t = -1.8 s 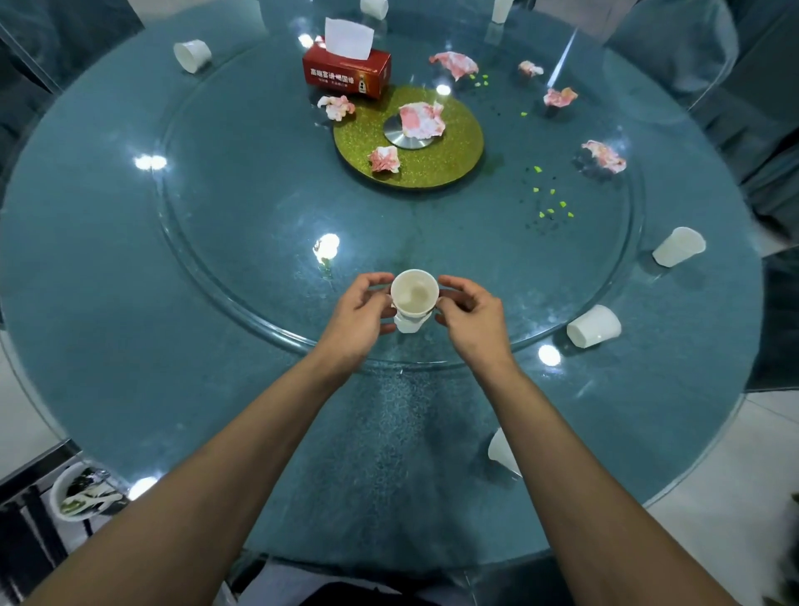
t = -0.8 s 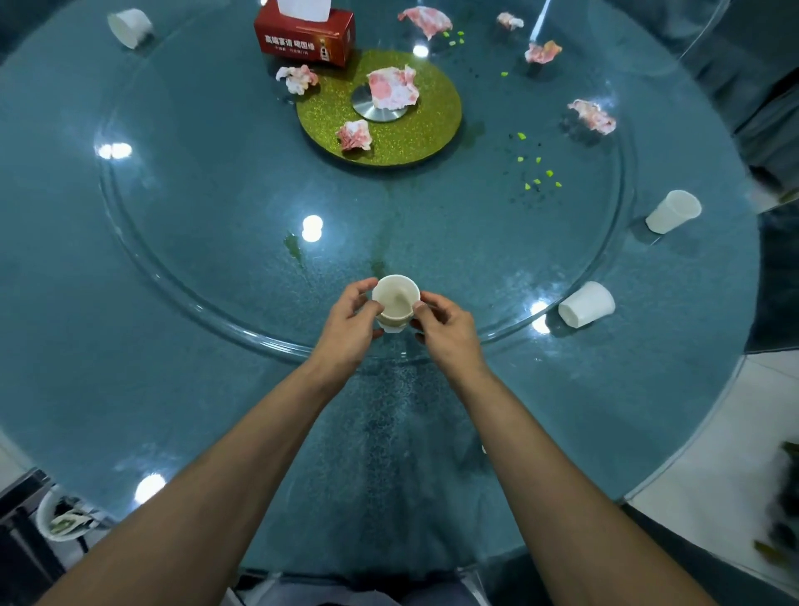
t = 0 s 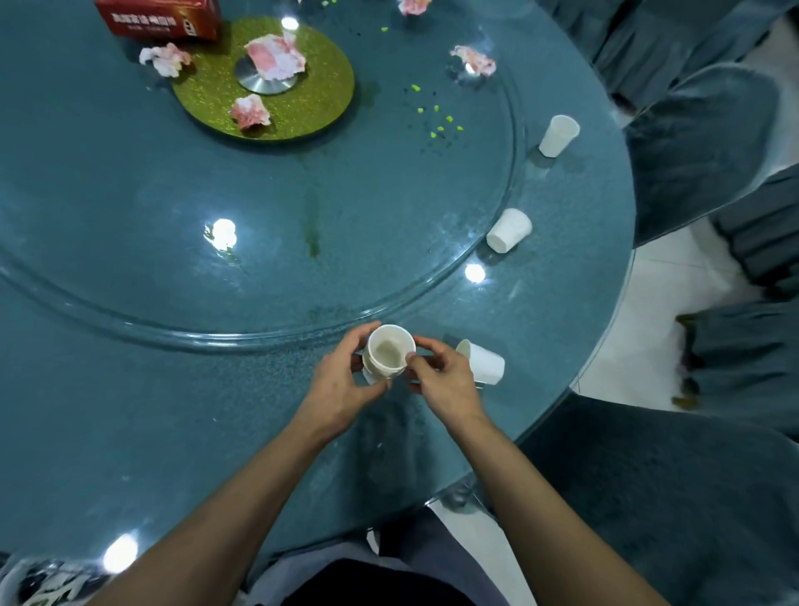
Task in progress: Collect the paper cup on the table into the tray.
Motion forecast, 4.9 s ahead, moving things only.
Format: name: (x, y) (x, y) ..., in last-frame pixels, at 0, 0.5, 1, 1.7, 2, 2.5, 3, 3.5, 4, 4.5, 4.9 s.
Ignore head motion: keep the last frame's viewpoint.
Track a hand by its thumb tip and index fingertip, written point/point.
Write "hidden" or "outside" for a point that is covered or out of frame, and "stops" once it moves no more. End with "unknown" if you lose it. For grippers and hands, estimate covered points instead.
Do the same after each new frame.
stack of white paper cups: (388, 352) (396, 354) (409, 363) (429, 373) (438, 368) (437, 374) (440, 371) (455, 344) (470, 325) (477, 326) (479, 325)
white paper cup: (482, 362) (482, 362) (486, 365) (509, 341) (518, 350) (469, 377) hidden hidden hidden hidden hidden
white paper cup: (508, 230) (508, 230) (508, 230) (508, 230) (508, 230) (508, 230) (508, 230) (508, 230) (502, 231) (509, 255) (505, 281)
left hand: (389, 388)/(383, 330) (403, 384)/(390, 333) (420, 390)/(399, 344) (445, 395)/(419, 358) (455, 387)/(432, 347) (460, 401)/(424, 344) (461, 393)/(434, 348) (475, 364)/(448, 323) (487, 346)/(463, 305) (496, 345)/(472, 305) (498, 344)/(469, 301)
right hand: (408, 355)/(404, 341) (415, 353)/(410, 341) (468, 358)/(472, 326) (474, 356)/(492, 316) (479, 372)/(489, 321) (468, 387)/(466, 325) (501, 323)/(508, 284) (520, 241)/(536, 230) (510, 216)/(529, 239) (512, 254)/(528, 251) (514, 304)/(532, 271)

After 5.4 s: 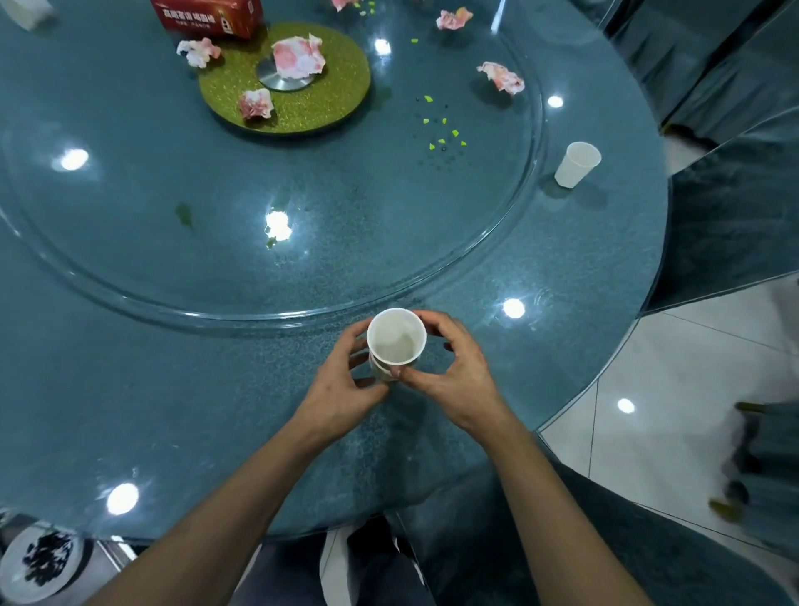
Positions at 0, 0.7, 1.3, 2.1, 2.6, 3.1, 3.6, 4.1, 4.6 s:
stack of white paper cups: (385, 366) (393, 353) (428, 392) outside outside outside outside outside outside
left hand: (391, 382)/(380, 325) (372, 355)/(386, 331) (408, 397)/(427, 364) outside/(755, 582) outside outside outside outside outside
right hand: (391, 370)/(409, 316) (419, 361)/(407, 350) (467, 409)/(457, 383) outside outside outside outside outside outside

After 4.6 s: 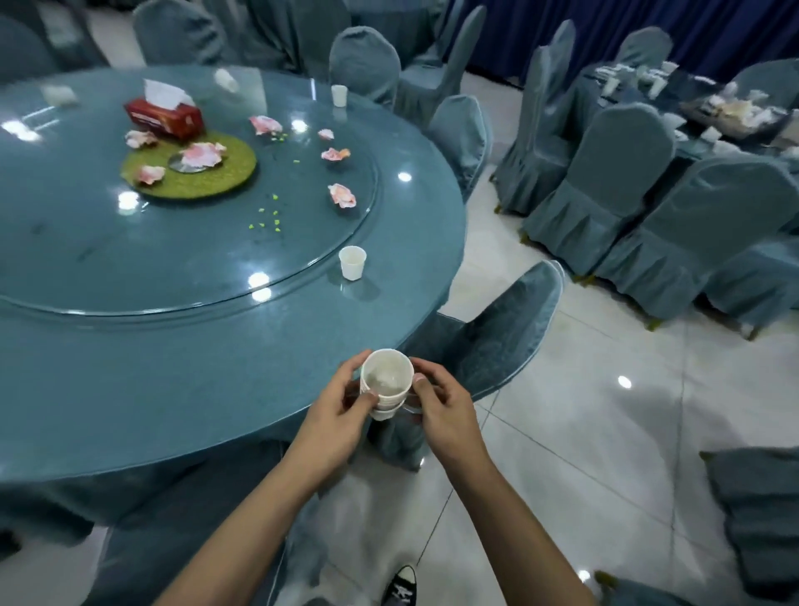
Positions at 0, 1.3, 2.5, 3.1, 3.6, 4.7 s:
stack of white paper cups: (386, 382) (334, 275) (318, 280) (317, 279) (314, 282) (327, 268)
white paper cup: (352, 262) (352, 262) (350, 261) (343, 260) (319, 264) hidden
left hand: (376, 392)/(378, 355) (325, 285)/(319, 261) (318, 299)/(305, 270) (322, 292)/(304, 270) (328, 291)/(308, 272) (322, 284)/(317, 258)
right hand: (416, 376)/(406, 364) (351, 270)/(346, 267) (344, 257)/(350, 236) (338, 258)/(337, 234) (319, 259)/(309, 231) (335, 260)/(327, 259)

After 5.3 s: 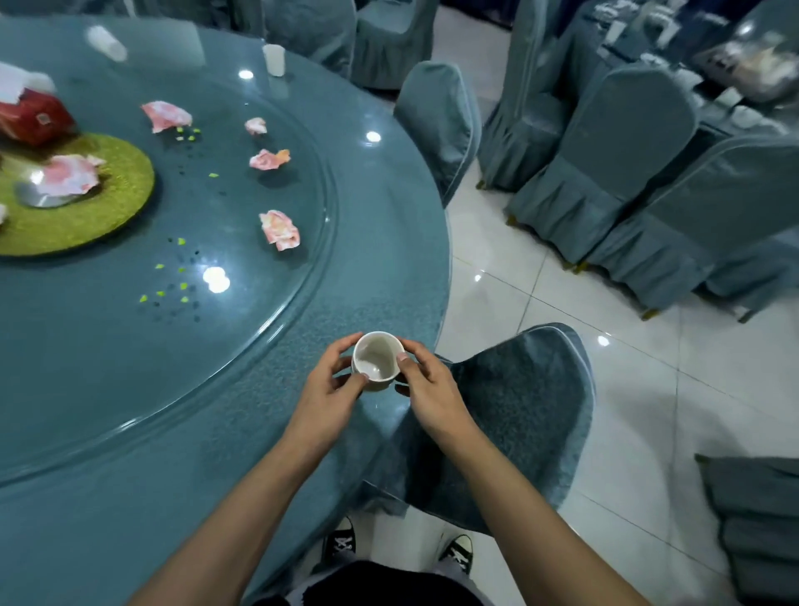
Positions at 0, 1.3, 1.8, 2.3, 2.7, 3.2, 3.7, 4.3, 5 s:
stack of white paper cups: (377, 360) (705, 329) (673, 252) (658, 190) (654, 140) (614, 106) (546, 53) (499, 27) outside
left hand: (368, 378)/(374, 342) (713, 344)/(715, 309) (672, 256)/(673, 230) (668, 193)/(652, 174) (655, 145)/(654, 124) (618, 108)/(607, 93) (549, 55)/(541, 38) (501, 26)/(495, 12) outside
right hand: (403, 355)/(391, 344) (717, 326)/(701, 309) (689, 246)/(674, 234) (668, 191)/(655, 180) (661, 138)/(650, 128) (620, 103)/(609, 96) (552, 50)/(541, 47) (502, 24)/(493, 21) outside

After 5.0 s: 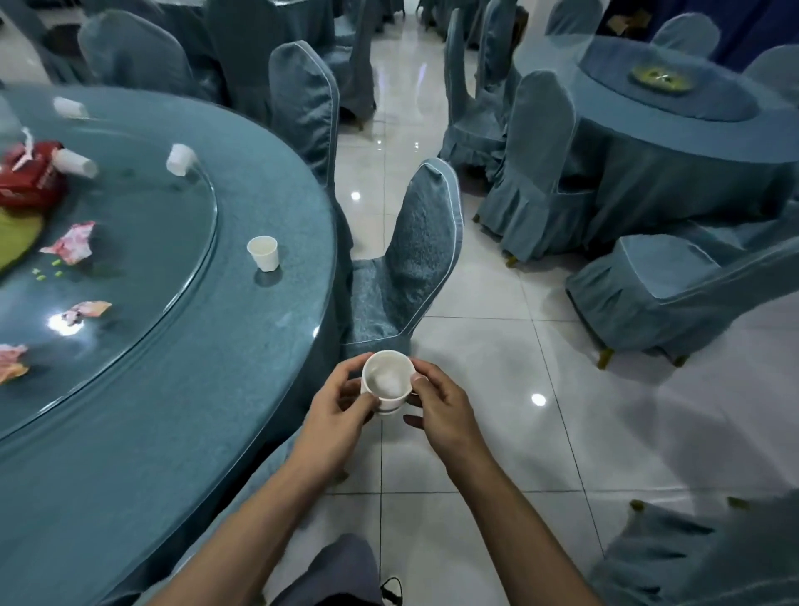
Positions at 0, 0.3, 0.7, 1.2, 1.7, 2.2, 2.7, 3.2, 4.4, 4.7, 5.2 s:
stack of white paper cups: (388, 381) (379, 325) (350, 268) (325, 251) (309, 253) (262, 252) (247, 259) (245, 262) (248, 268) (248, 266) (246, 262)
white paper cup: (263, 252) (263, 252) (263, 252) (263, 252) (263, 252) (263, 252) (263, 252) (261, 253) (236, 247) (247, 271) hidden
left hand: (380, 391)/(383, 357) (374, 336)/(374, 306) (345, 277)/(341, 253) (320, 262)/(310, 236) (311, 266)/(291, 244) (281, 243)/(246, 247) (261, 267)/(231, 254) (259, 266)/(229, 258) (256, 267)/(227, 268) (228, 279)/(227, 270) (233, 267)/(227, 259)
right hand: (414, 373)/(397, 360) (397, 320)/(382, 309) (365, 262)/(351, 253) (337, 245)/(327, 240) (316, 242)/(303, 248) (272, 250)/(262, 249) (251, 250)/(243, 252) (256, 239)/(247, 231) (243, 231)/(222, 215) (253, 253)/(230, 237) (248, 248)/(246, 259)

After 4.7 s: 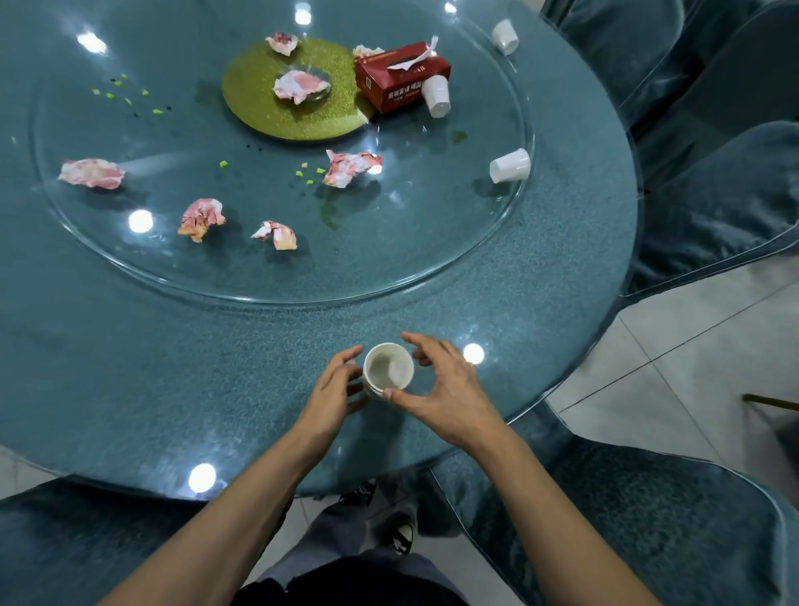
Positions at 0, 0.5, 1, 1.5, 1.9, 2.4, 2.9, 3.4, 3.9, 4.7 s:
stack of white paper cups: (386, 374) (387, 371) (430, 373) (529, 408) (702, 528) outside outside outside outside outside
left hand: (351, 367)/(369, 352) (367, 366)/(377, 347) (411, 365)/(431, 354) (512, 398)/(537, 396) (691, 519)/(714, 510) outside outside outside outside outside
right hand: (385, 394)/(401, 339) (408, 361)/(397, 363) (458, 367)/(437, 368) (557, 416)/(540, 410) (743, 538)/(730, 527) outside outside outside outside outside

